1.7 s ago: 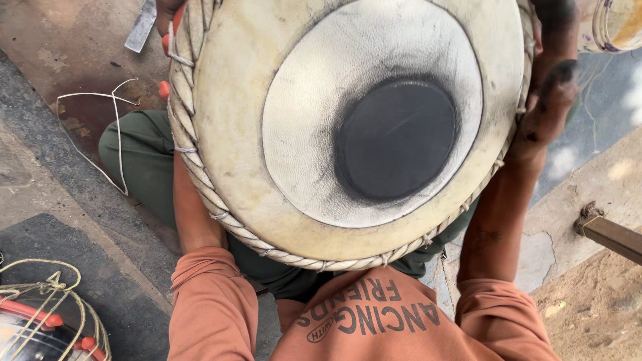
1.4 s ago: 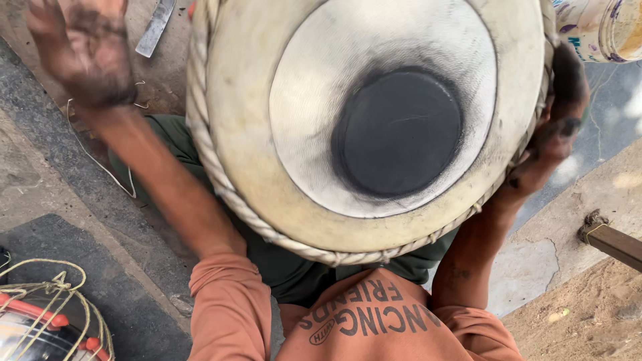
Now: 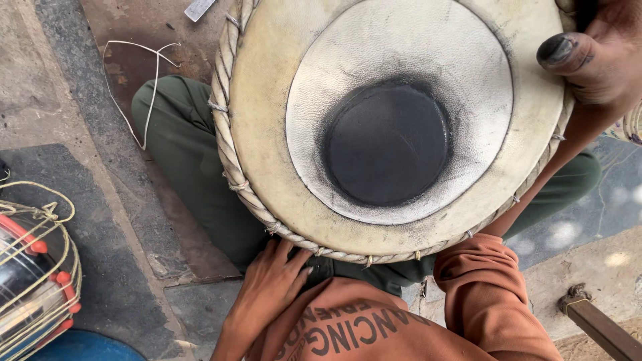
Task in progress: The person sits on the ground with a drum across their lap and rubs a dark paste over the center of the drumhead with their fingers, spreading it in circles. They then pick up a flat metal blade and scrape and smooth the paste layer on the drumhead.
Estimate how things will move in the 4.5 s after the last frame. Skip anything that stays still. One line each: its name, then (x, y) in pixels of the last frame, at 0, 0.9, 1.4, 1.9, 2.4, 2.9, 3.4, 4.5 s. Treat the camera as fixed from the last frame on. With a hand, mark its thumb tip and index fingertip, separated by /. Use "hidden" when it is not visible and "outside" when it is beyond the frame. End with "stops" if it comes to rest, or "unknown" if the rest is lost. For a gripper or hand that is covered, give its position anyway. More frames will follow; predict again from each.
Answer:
tabla drum with cream head and black center: hidden (390, 157) (397, 128) (393, 128) (380, 128) (382, 140) (379, 125) (370, 112)
round black polishing stone: hidden outside (405, 276) (501, 95) hidden hidden hidden hidden
left hand: (305, 266)/(305, 245) outside (450, 199)/(502, 198) (507, 310)/(513, 311) (467, 306)/(456, 308) (478, 218)/(469, 214) (421, 305)/(438, 305) (449, 166)/(451, 162)

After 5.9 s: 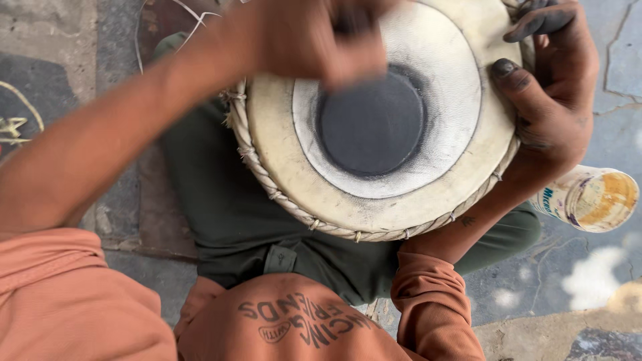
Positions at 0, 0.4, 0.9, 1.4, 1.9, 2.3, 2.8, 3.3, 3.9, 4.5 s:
round black polishing stone: (353, 20) (383, 4) outside hidden hidden hidden hidden hidden hidden hidden
left hand: (370, 128)/(371, 118) (382, 209)/(381, 200) (425, 113)/(420, 103) (443, 246)/(437, 236) (446, 99)/(433, 88) (398, 160)/(383, 149) (386, 144)/(366, 134) (450, 179)/(429, 164) (461, 138)/(433, 124) (424, 132)/(391, 121)

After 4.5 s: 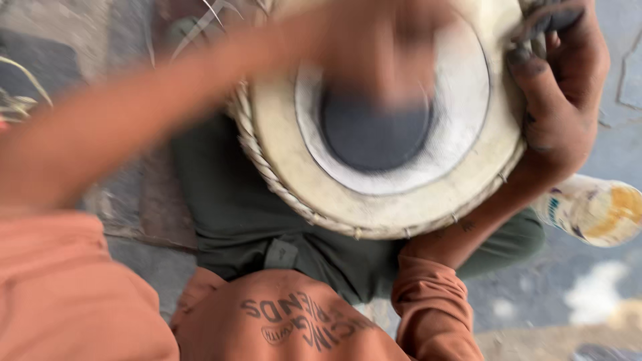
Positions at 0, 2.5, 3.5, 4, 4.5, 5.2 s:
tabla drum with cream head and black center: (386, 92) (395, 100) (364, 110) (354, 130) (352, 128) (337, 115)
left hand: (436, 128)/(401, 114) (291, 178)/(271, 115) (387, 210)/(450, 118) (380, 229)/(431, 143) (373, 242)/(438, 178) (358, 224)/(394, 141)

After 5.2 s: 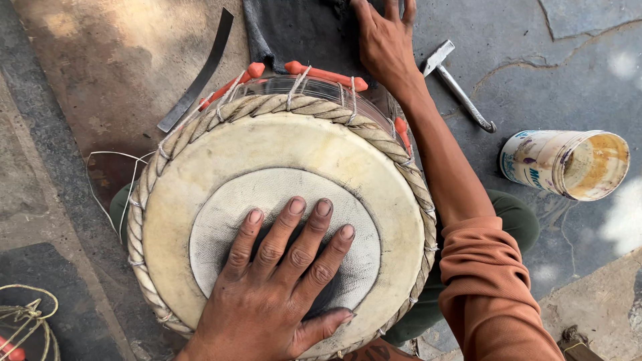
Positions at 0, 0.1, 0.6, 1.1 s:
right hand: (373, 27)/outside (377, 30)/(359, 2) (376, 37)/(364, 15) (363, 21)/(359, 3)

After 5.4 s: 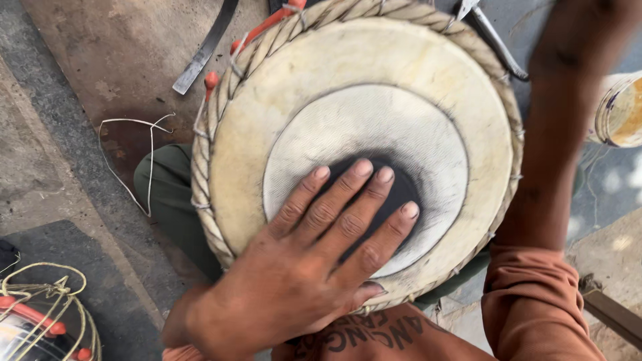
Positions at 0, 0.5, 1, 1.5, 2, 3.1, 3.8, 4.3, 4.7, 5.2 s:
tabla drum with cream head and black center: (359, 155) (371, 180) (370, 181) (369, 183) (370, 179) (371, 182) (369, 177) (372, 187) stops
left hand: (382, 290)/(401, 198) (279, 143)/(255, 53) (267, 127)/(257, 68) (274, 124)/(257, 54) (288, 128)/(275, 57) (291, 126)/(281, 61) (293, 130)/(285, 58) (303, 130)/(291, 77) (308, 133)/(297, 88) (307, 140)/(298, 95)
right hand: (573, 35)/(573, 1) (371, 273)/(383, 234) (387, 259)/(386, 252) (433, 251)/(427, 204) (399, 253)/(397, 241) (421, 236)/(430, 222) (396, 250)/(383, 207) (391, 244)/(374, 210) (387, 255)/(368, 221) (397, 246)/(387, 212)

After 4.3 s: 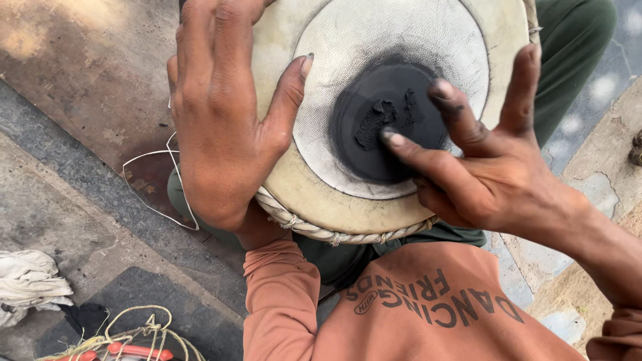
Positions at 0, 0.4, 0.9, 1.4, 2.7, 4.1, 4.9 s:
left hand: (296, 71)/(263, 12) (302, 72)/(273, 22) (304, 81)/(277, 29) (304, 84)/(274, 29) (295, 85)/(269, 44) (309, 82)/(278, 59) (302, 79)/(254, 44)
right hand: (426, 158)/(396, 130) (426, 170)/(394, 144) (433, 157)/(409, 127) (434, 157)/(408, 129) (435, 171)/(414, 139) (433, 164)/(421, 137) (443, 144)/(425, 113)

